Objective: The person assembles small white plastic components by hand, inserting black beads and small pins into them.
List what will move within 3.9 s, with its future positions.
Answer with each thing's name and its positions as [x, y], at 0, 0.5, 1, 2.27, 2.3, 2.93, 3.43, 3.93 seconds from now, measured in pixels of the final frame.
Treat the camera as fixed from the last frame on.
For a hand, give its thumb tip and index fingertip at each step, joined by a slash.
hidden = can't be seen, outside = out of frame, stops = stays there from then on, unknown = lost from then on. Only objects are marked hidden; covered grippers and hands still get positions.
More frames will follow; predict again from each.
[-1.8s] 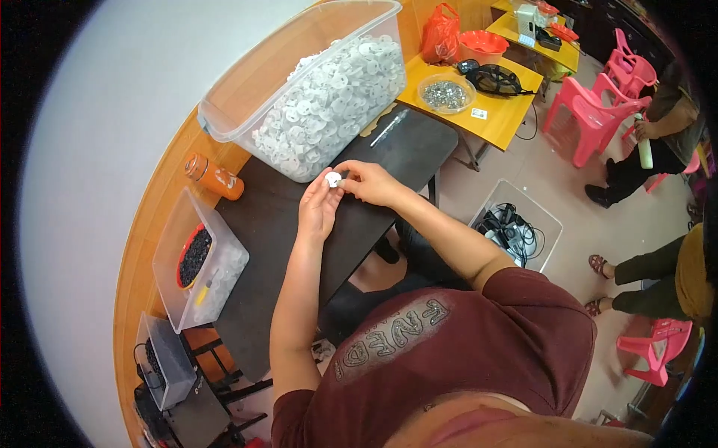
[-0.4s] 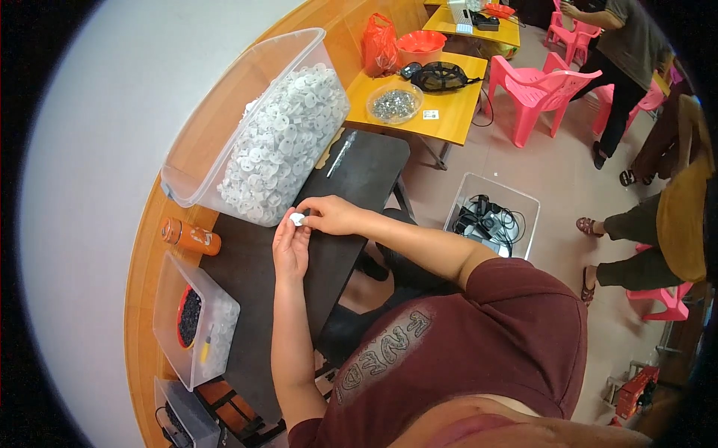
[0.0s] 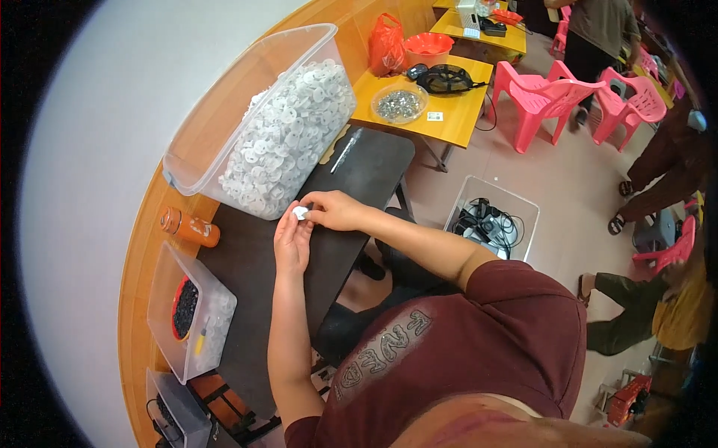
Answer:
white plastic disc: [301, 213] [299, 216] [296, 216] [283, 234] [283, 235] [283, 233] [287, 232] hidden
left hand: [291, 215]/[297, 202] [292, 216]/[297, 202] [292, 213]/[298, 201] [279, 230]/[284, 218] stops
right hand: [305, 216]/[302, 206] [306, 215]/[304, 207] [311, 194]/[309, 184] [336, 244]/[327, 237] [338, 244]/[329, 238] [353, 215]/[349, 209] [360, 210]/[356, 204] [362, 199]/[348, 182]

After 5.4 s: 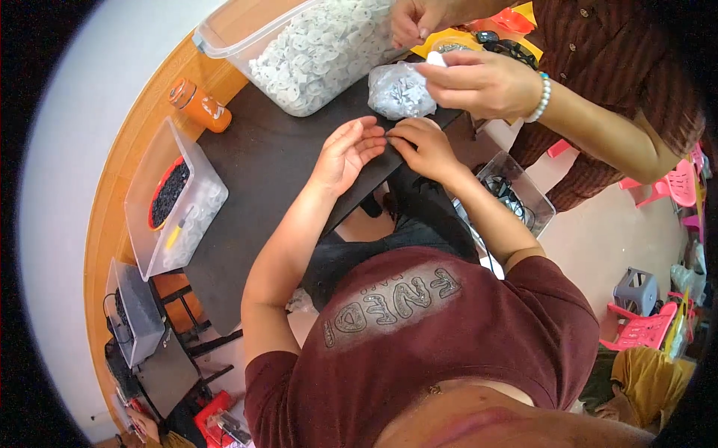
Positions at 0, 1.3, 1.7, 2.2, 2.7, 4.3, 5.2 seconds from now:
left hand: [354, 124]/[372, 120] [396, 107]/[400, 96] [389, 110]/[379, 107] [383, 111]/[377, 84] [372, 117]/[374, 99] [386, 182]/[381, 172] [390, 182]/[384, 174]
right hand: [396, 141]/[393, 134] [431, 92]/[426, 83] [414, 101]/[418, 98] [403, 114]/[401, 83] [394, 113]/[387, 96] [379, 202]/[382, 195] [382, 204]/[387, 198]

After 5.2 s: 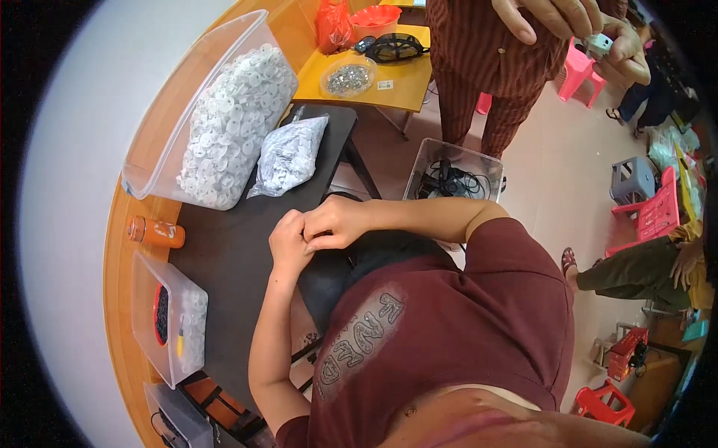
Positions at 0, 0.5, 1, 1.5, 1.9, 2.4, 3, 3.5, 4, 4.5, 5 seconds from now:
clear bag of small white parts: [288, 156] [288, 156] [288, 156] [279, 163] [272, 167] stops
left hand: [318, 227]/[311, 223] [315, 226]/[310, 222] [317, 226]/[310, 221] [321, 218]/[321, 215] [319, 219]/[320, 214] [298, 205]/[299, 199] [258, 201]/[266, 197] [248, 205]/[255, 207] [250, 206]/[257, 205] [252, 207]/[258, 208] [256, 207]/[262, 207]
right hand: [314, 250]/[316, 243] [313, 249]/[317, 240] [312, 241]/[313, 234] [293, 164]/[290, 162] [279, 162]/[277, 161] [283, 161]/[282, 157] [256, 191]/[256, 193] [253, 198]/[252, 198] [257, 202]/[259, 200] [262, 203]/[260, 199] [262, 204]/[264, 197]

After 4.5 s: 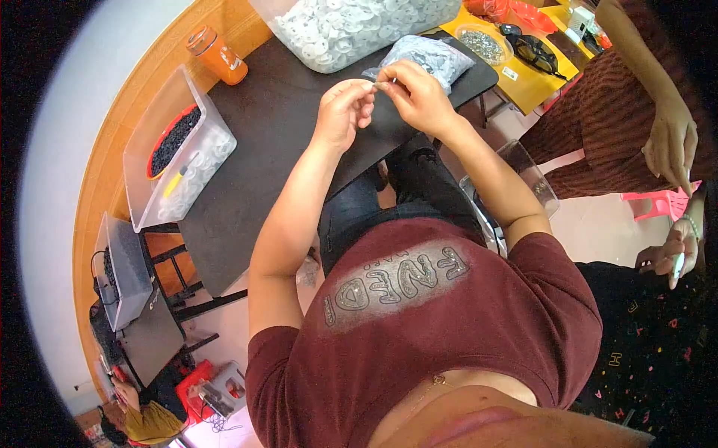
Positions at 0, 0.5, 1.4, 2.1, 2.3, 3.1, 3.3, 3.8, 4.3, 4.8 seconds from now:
small white pin: [375, 85] [376, 84] [382, 89] stops
left hand: [365, 84]/[370, 89] [370, 86]/[374, 90] [378, 90]/[380, 95] stops
right hand: [383, 86]/[384, 81] [379, 87]/[381, 84] [386, 91]/[387, 93] [387, 99]/[389, 105] [389, 98]/[389, 105] stops

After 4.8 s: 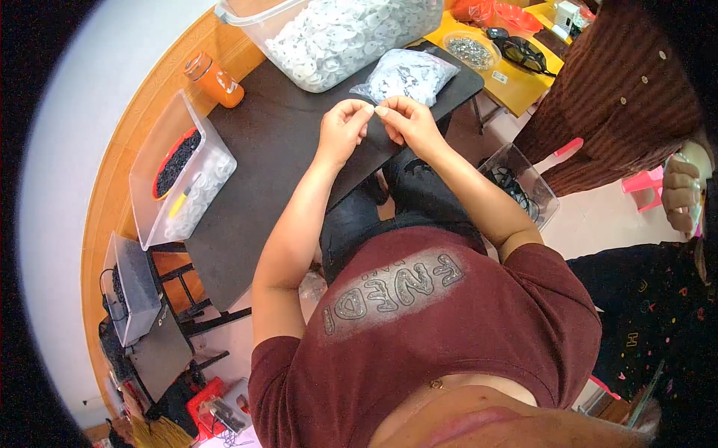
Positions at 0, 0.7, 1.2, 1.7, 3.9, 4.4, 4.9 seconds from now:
small white pin: [374, 109] [375, 108] [377, 109] [376, 109] [373, 122] [373, 123] [369, 94]
left hand: [370, 108]/[371, 113] [368, 106]/[370, 110] [372, 110]/[373, 111] [371, 109]/[373, 114] [314, 3]/outside [316, 2]/outside [235, 13]/[250, 9]
right hand: [380, 110]/[378, 114] [383, 108]/[381, 114] [382, 111]/[378, 116] [381, 111]/[379, 117] [379, 124]/[379, 126] [380, 124]/[380, 126] [376, 94]/[374, 100]

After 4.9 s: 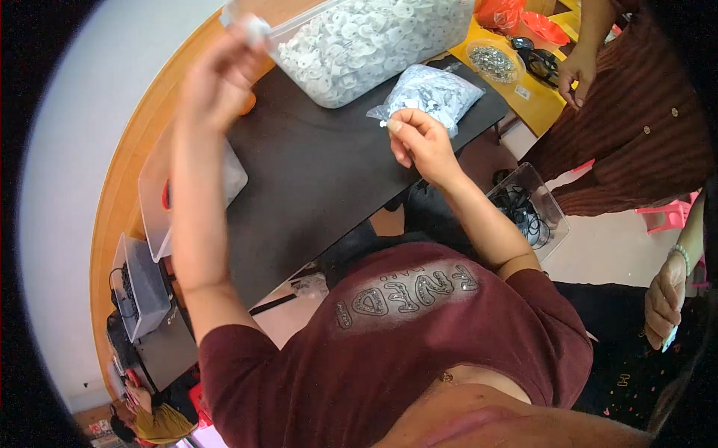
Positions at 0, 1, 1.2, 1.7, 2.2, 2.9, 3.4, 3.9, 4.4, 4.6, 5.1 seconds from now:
small white pin: [384, 123] [356, 131] [354, 132] [359, 129] [365, 129] [363, 138] [361, 137] [362, 139] [364, 138] [362, 131] [365, 139]
white plastic disc: [256, 30] [347, 135] [345, 134] [346, 129] [353, 130] [352, 131] [354, 134] [355, 136] [355, 133] [338, 139] [341, 144]
left hand: [231, 31]/[248, 25] [341, 130]/[349, 121] [342, 129]/[346, 117] [350, 135]/[349, 113] [359, 143]/[353, 115] [354, 146]/[352, 118] [356, 149]/[355, 122] [356, 151]/[357, 126] [355, 148]/[356, 126] [342, 129]/[353, 124] [358, 138]/[360, 142]
right hand: [392, 124]/[389, 129] [360, 132]/[361, 136] [357, 135]/[358, 138] [361, 134]/[365, 133] [369, 135]/[372, 130] [369, 141]/[371, 136] [368, 143]/[370, 138] [368, 145]/[370, 140] [367, 143]/[370, 140] [369, 135]/[368, 137] [371, 136]/[363, 134]

